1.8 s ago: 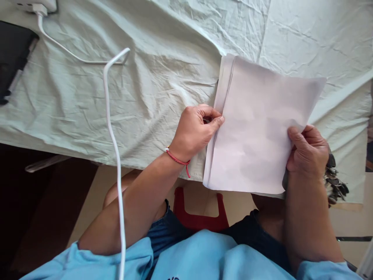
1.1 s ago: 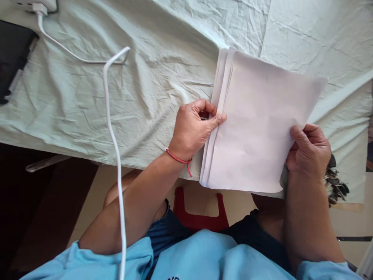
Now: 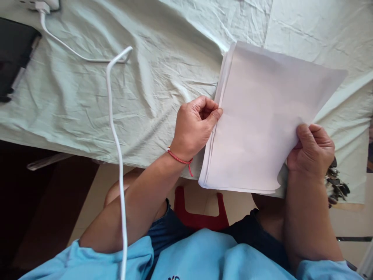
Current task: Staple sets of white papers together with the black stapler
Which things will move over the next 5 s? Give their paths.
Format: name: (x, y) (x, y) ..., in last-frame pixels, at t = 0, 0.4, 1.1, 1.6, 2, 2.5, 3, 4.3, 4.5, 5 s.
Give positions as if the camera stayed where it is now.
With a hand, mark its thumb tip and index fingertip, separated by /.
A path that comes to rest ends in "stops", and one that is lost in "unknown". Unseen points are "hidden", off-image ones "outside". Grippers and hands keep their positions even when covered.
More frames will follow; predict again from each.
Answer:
stack of white papers: (261, 121) (261, 122) (263, 122) (259, 119) (255, 120) (254, 123) (245, 110) (265, 80) (276, 77) (278, 124)
left hand: (222, 111)/(219, 114) (224, 109)/(216, 109) (224, 102)/(215, 110) (217, 103)/(213, 110) (214, 98)/(211, 110) (233, 102)/(219, 119) (225, 95)/(224, 110) (209, 83)/(184, 69) (212, 87)/(186, 67) (218, 108)/(214, 107)
right hand: (299, 125)/(304, 129) (300, 125)/(307, 129) (305, 121)/(306, 125) (299, 120)/(303, 125) (296, 120)/(299, 125) (291, 121)/(295, 127) (283, 124)/(287, 124) (284, 129)/(303, 124) (296, 133)/(322, 126) unknown

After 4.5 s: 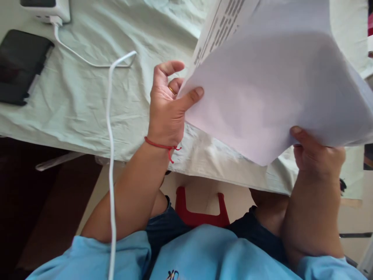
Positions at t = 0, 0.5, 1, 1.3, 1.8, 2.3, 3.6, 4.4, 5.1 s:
stack of white papers: (268, 78) (270, 120) (258, 153) (256, 156) (257, 132) (258, 108) (255, 92) (254, 169) (246, 162)
left hand: (209, 88)/(185, 70) (215, 107)/(211, 106) (210, 120)/(213, 113) (209, 129)/(216, 125) unknown

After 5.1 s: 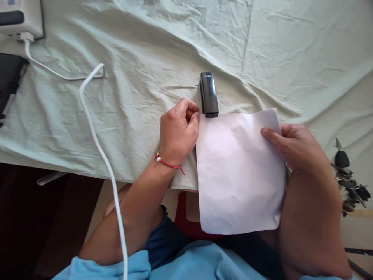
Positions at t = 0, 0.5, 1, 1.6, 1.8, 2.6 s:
stack of white papers: (241, 171) (241, 167) (241, 167) (241, 166) (243, 162) (238, 166)
left hand: (198, 115)/(200, 116) (194, 114)/(199, 111) (190, 113)/(195, 109) (175, 221)/(185, 218) (182, 183)/(184, 174) (209, 130)/(202, 140)
right hand: (258, 129)/(263, 137) (257, 131)/(259, 133) (259, 129)/(259, 134) (261, 128)/(259, 132) (265, 123)/(261, 127) (324, 132)/(327, 125)

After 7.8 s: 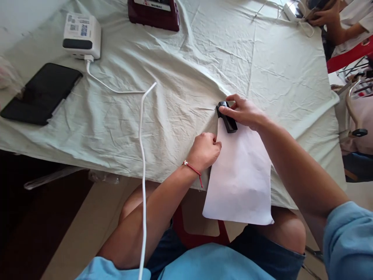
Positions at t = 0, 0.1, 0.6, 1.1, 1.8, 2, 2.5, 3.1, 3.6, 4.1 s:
stack of white papers: (240, 171) (239, 172) (239, 172) (254, 169) (238, 134) (241, 136) (241, 135) stops
left hand: (218, 144)/(214, 148) (218, 145)/(213, 148) (219, 145)/(214, 149) (237, 154)/(230, 159) unknown
right hand: (218, 108)/(224, 103) (219, 109)/(222, 104) (231, 98)/(236, 95) (307, 160)/(301, 157) (264, 119)/(262, 118) (260, 125)/(261, 124) (264, 123)/(267, 121) (265, 121)/(266, 120) (268, 120)/(271, 119) (270, 120)/(271, 119)

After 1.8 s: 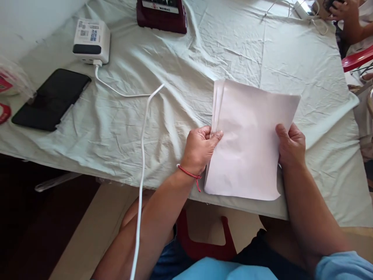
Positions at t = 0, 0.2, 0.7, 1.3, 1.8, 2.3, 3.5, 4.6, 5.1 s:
right hand: (277, 123)/(275, 122) (272, 129)/(274, 129) (277, 128)/(280, 125) (279, 126)/(279, 125) (282, 125)/(284, 124) (284, 125)/(284, 124) (288, 123)/(291, 130) (290, 121)/(288, 124) (280, 125)/(281, 126)

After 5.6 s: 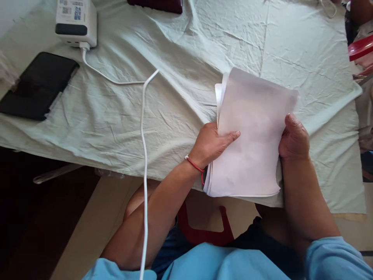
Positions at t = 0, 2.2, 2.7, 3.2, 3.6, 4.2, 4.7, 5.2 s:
stack of white papers: (249, 133) hidden (288, 147) (291, 147) (271, 133) (277, 173) (256, 180) (276, 191)

